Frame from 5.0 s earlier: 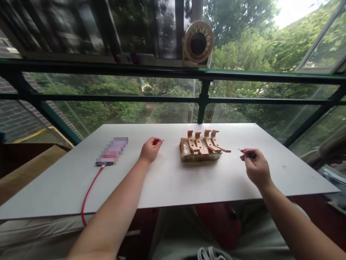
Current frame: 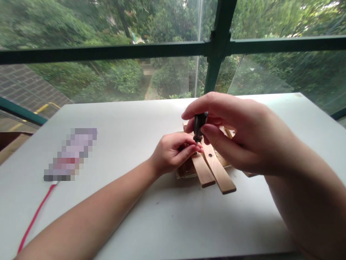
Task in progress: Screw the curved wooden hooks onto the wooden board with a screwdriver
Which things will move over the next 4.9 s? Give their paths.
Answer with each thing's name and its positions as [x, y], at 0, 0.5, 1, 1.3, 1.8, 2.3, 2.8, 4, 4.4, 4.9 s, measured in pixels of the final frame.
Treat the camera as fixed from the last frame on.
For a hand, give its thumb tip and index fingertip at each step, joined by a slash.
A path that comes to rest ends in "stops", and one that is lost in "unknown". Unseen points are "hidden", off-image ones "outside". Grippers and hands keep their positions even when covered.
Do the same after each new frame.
right hand: [210, 135]/[186, 123] [199, 133]/[199, 125] [203, 137]/[187, 116] [207, 134]/[194, 126] [198, 137]/[203, 130] [197, 141]/[195, 130] [207, 143]/[194, 136] [200, 134]/[194, 127] [193, 136]/[209, 130] [203, 136]/[192, 131]

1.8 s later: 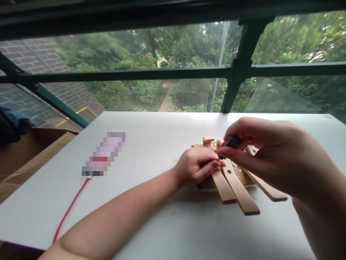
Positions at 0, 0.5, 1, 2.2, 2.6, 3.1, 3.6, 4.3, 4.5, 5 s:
right hand: [224, 153]/[229, 147] [223, 157]/[222, 146] [232, 160]/[220, 151] [226, 150]/[221, 143] [220, 152]/[235, 147] [228, 152]/[219, 146] [222, 157]/[223, 147] [219, 152]/[235, 146] [225, 156]/[222, 142] [225, 149]/[225, 146]

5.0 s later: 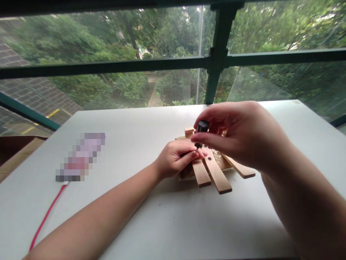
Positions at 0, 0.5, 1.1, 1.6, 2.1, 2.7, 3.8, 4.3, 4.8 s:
left hand: [199, 155]/[203, 159] [198, 154]/[198, 154] [198, 153]/[200, 153] [199, 154]/[200, 154] [199, 152]/[197, 153] [198, 153]/[195, 156] [199, 153]/[199, 155] stops
right hand: [197, 137]/[198, 135] [197, 137]/[199, 135] [213, 137]/[191, 134] [200, 137]/[199, 133] [202, 143]/[192, 134] [195, 140]/[204, 137] [198, 140]/[200, 135] [193, 142]/[209, 136] [202, 143]/[189, 136]

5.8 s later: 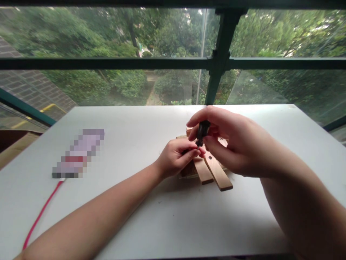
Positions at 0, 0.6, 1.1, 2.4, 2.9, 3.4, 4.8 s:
left hand: [201, 151]/[203, 155] [201, 153]/[203, 158] [202, 153]/[205, 157] [200, 150]/[198, 153] [197, 151]/[198, 152] [198, 151]/[196, 152] [199, 153]/[192, 156]
right hand: [206, 144]/[191, 129] [201, 140]/[217, 135] [210, 144]/[194, 134] [208, 138]/[195, 127] [202, 136]/[199, 130] [207, 133]/[193, 118] [203, 141]/[190, 132]

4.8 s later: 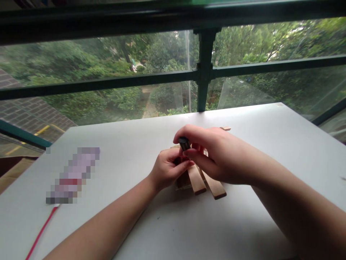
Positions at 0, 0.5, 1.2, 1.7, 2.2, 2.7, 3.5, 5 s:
left hand: [193, 162]/[187, 166] [193, 162]/[188, 161] [191, 163]/[191, 164] [190, 162]/[188, 163] [190, 161]/[187, 164] [188, 161]/[187, 161] [192, 160]/[193, 161] [192, 162]/[190, 160]
right hand: [192, 152]/[179, 144] [188, 150]/[191, 147] [192, 151]/[182, 147] [184, 156]/[184, 150] [189, 151]/[185, 147] [189, 150]/[190, 147] [191, 149]/[187, 144] [184, 151]/[201, 143]

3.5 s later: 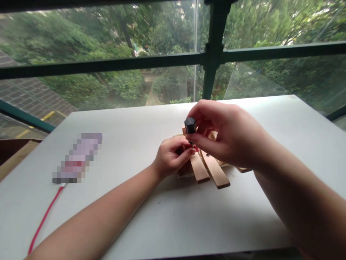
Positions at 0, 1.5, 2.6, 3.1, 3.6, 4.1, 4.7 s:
small black-handled screwdriver: [191, 129] [196, 129] [198, 126] [198, 129] [196, 128] [191, 130] [193, 128]
right hand: [195, 136]/[192, 131] [187, 138]/[208, 130] [191, 134]/[205, 125] [202, 143]/[187, 127] [192, 136]/[200, 130] [189, 139]/[188, 132] [194, 134]/[195, 128]

